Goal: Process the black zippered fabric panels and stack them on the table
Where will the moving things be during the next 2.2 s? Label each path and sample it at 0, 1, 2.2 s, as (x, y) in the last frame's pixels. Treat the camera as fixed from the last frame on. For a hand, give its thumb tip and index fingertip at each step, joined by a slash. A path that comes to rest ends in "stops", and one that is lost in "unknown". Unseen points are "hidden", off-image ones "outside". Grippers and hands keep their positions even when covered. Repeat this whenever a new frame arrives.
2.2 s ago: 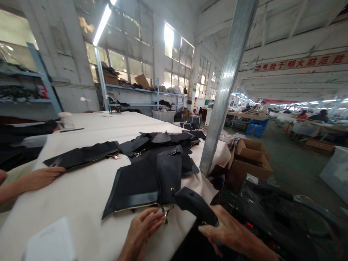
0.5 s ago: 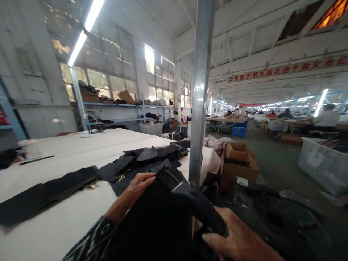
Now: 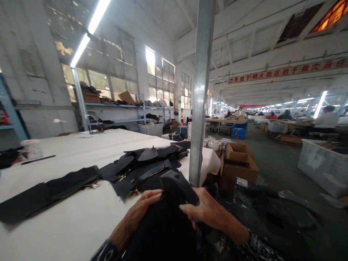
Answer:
black handheld vacuum nozzle: (181, 188) (204, 199) (186, 210)
bundle of black zippered fabric panels: (158, 231) (142, 226) (121, 222)
left hand: (162, 193)/(164, 191) (122, 189)/(124, 192) (153, 206)/(154, 210)
right hand: (183, 207)/(185, 207) (209, 218)/(211, 220) (189, 228)/(192, 230)

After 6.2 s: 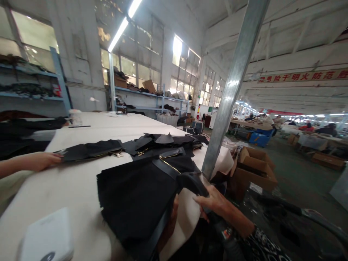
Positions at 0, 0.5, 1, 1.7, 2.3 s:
black handheld vacuum nozzle: (195, 184) (197, 190) (198, 189) (208, 195) (182, 178)
right hand: (195, 197)/(199, 203) (198, 203)/(201, 210) (200, 203)/(201, 207) (210, 210)/(212, 216) (182, 189)/(184, 193)

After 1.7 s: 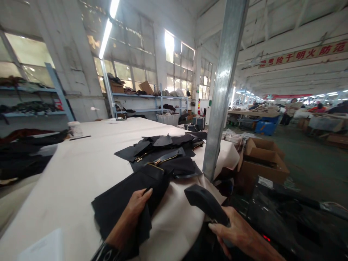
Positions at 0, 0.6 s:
black handheld vacuum nozzle: (207, 204) (176, 187)
right hand: (209, 224)/(214, 229) (176, 200)/(179, 204)

